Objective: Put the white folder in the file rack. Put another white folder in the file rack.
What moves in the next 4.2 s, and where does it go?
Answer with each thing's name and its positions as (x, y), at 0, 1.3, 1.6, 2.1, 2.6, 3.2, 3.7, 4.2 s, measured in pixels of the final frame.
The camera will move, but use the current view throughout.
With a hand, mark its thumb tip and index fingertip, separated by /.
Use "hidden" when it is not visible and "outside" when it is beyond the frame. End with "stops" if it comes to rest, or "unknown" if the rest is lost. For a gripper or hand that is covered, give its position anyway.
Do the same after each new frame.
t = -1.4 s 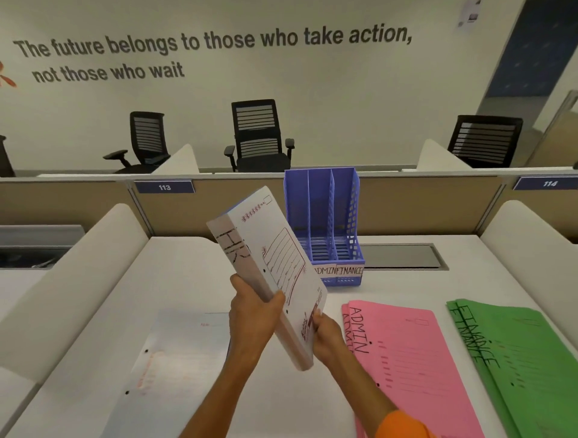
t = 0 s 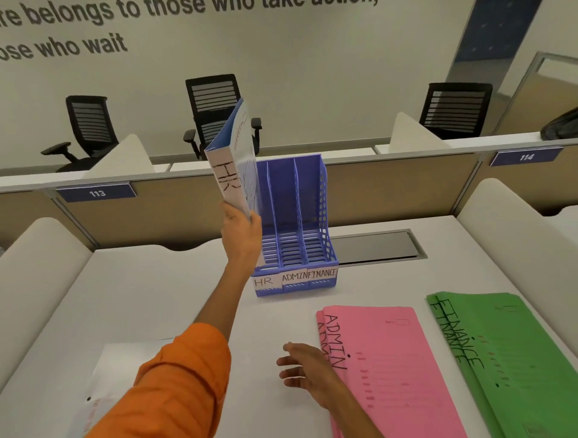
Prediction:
white HR folder: (238, 181) (247, 219) (247, 219) (244, 217) (241, 223) stops
white HR folder: (117, 384) (117, 384) (117, 384) (117, 384) (117, 384) (117, 384) outside (135, 432)
left hand: (256, 210)/(233, 201) (262, 248)/(244, 245) (263, 249)/(244, 246) (265, 250)/(243, 247) (235, 290)/(202, 281) (137, 399)/(119, 380) outside (69, 431)/outside
right hand: (287, 349)/(284, 352) (278, 393)/(289, 360) (278, 393)/(289, 359) (276, 398)/(287, 364) (274, 416)/(286, 379) (195, 417)/(215, 374) (171, 420)/(197, 409) (178, 424)/(191, 412)

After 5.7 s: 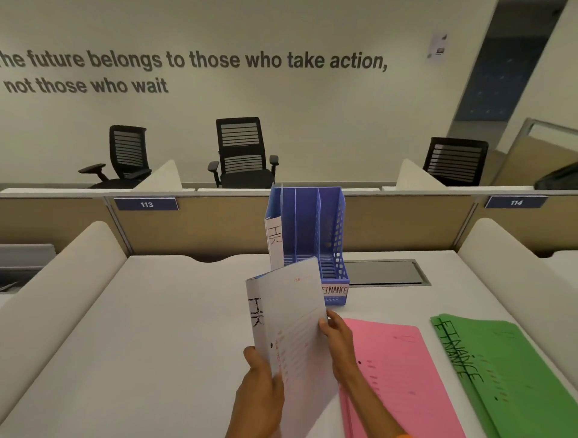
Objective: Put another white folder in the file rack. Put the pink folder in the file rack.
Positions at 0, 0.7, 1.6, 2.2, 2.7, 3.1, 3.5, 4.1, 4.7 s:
white HR folder: (294, 339) (296, 210) (287, 183) (293, 196) (289, 218) (289, 228) (289, 231) (284, 233) (284, 233)
left hand: (277, 365)/(263, 361) (306, 244)/(289, 236) (297, 228)/(286, 219) (300, 225)/(287, 217) (293, 251)/(279, 244) (298, 260)/(285, 254) (297, 273)/(284, 279) (291, 357)/(284, 354) (326, 408)/(325, 403)
right hand: (320, 320)/(321, 308) (331, 344)/(332, 329) (309, 393)/(308, 369) (307, 399)/(306, 378) (306, 400)/(305, 378) (305, 401)/(303, 378) (307, 400)/(305, 377) (303, 405)/(304, 380) (368, 413)/(365, 398)

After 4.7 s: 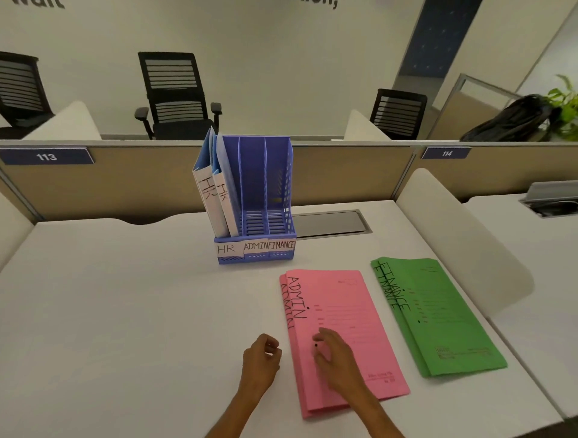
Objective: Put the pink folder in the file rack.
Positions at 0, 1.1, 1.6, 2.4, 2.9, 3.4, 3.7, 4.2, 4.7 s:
pink ADMIN folder: (343, 332) (344, 330) (353, 321) (320, 284) (300, 275) (254, 198) (233, 156) (248, 146) (245, 152)
left hand: (276, 352)/(276, 348) (334, 334)/(315, 326) (338, 322)/(325, 307) (311, 280)/(288, 268) (283, 265)/(268, 249) (250, 206)/(236, 199) (240, 168)/(227, 159) (251, 160)/(240, 150) (248, 169)/(236, 162)
right hand: (315, 350)/(312, 338) (365, 333)/(380, 327) (380, 303)/(384, 314) (361, 264)/(356, 263) (335, 246)/(329, 240) (323, 255)/(322, 247) (301, 289)/(301, 281) (262, 325)/(261, 319) (255, 341)/(255, 336)

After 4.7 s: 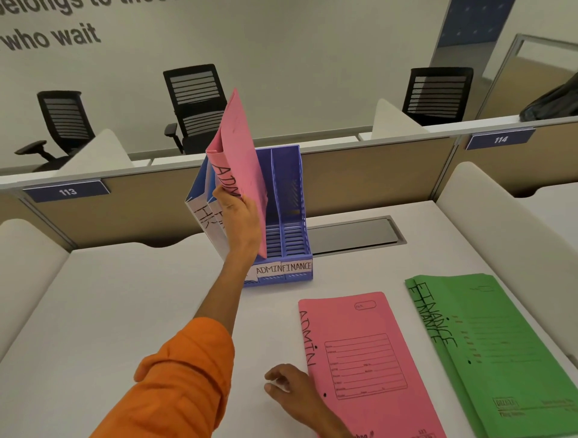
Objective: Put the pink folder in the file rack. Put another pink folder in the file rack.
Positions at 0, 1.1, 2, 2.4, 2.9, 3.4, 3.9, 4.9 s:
pink ADMIN folder: (241, 173) (245, 193) (248, 206) stops
pink ADMIN folder: (363, 366) (363, 366) (363, 366) (363, 366) (368, 381) (363, 355) (319, 332) (235, 160)
left hand: (243, 194)/(229, 187) (254, 215)/(235, 210) (271, 301)/(254, 297) (306, 383)/(293, 373) (348, 394)/(330, 378) (339, 361)/(319, 346) (285, 328)/(272, 318) (234, 174)/(238, 170)
right hand: (264, 386)/(265, 379) (263, 392)/(268, 384) (287, 376)/(287, 370) (402, 358)/(409, 355) (407, 359)/(414, 381) (407, 330)/(398, 335) (360, 293)/(351, 297) (319, 370)/(322, 375)

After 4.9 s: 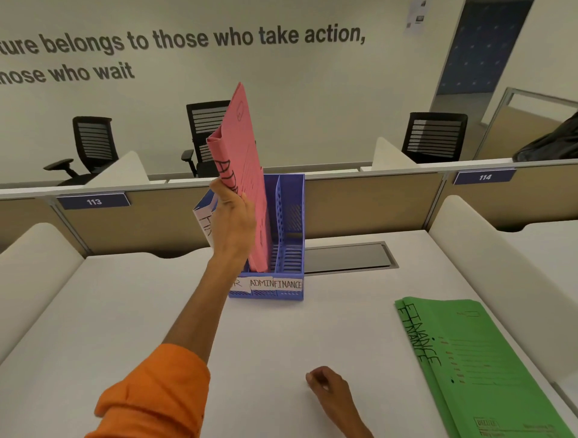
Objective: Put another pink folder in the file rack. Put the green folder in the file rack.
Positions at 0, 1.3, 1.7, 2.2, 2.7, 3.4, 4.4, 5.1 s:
pink ADMIN folder: (244, 176) (268, 212) (270, 214) (273, 216) stops
green FINANCE folder: (477, 368) (477, 368) (477, 368) (477, 368) (477, 368) (477, 368) (441, 367) (352, 387)
green FINANCE folder: (424, 368) (424, 368) (424, 368) (424, 368) (424, 368) (424, 368) (443, 378) (348, 401)
left hand: (242, 188)/(246, 184) (259, 222)/(272, 237) (269, 232)/(261, 229) (280, 239)/(262, 231) (286, 282)/(274, 280) (347, 362)/(340, 359) (416, 390)/(400, 366) (311, 396)/(301, 392)
right hand: (307, 379)/(310, 384) (307, 381)/(309, 383) (306, 382)/(308, 382) (306, 381)/(308, 382) (323, 369)/(324, 373) (485, 372)/(496, 372) (473, 379)/(494, 367) (383, 386)/(399, 381)

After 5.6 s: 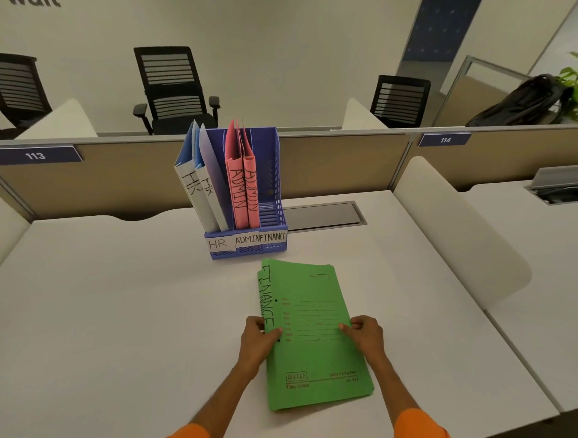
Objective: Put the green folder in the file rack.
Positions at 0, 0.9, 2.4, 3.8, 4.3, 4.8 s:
green FINANCE folder: (313, 330) (306, 253) (280, 176) (272, 158) (268, 169) (269, 176)
left hand: (281, 332)/(267, 324) (292, 251)/(271, 238) (254, 157)/(250, 146) (260, 144)/(251, 131) (264, 162)/(255, 146) (267, 166)/(253, 148)
right hand: (340, 327)/(352, 323) (348, 243)/(339, 248) (336, 244)/(336, 241) (343, 312)/(358, 291) stops

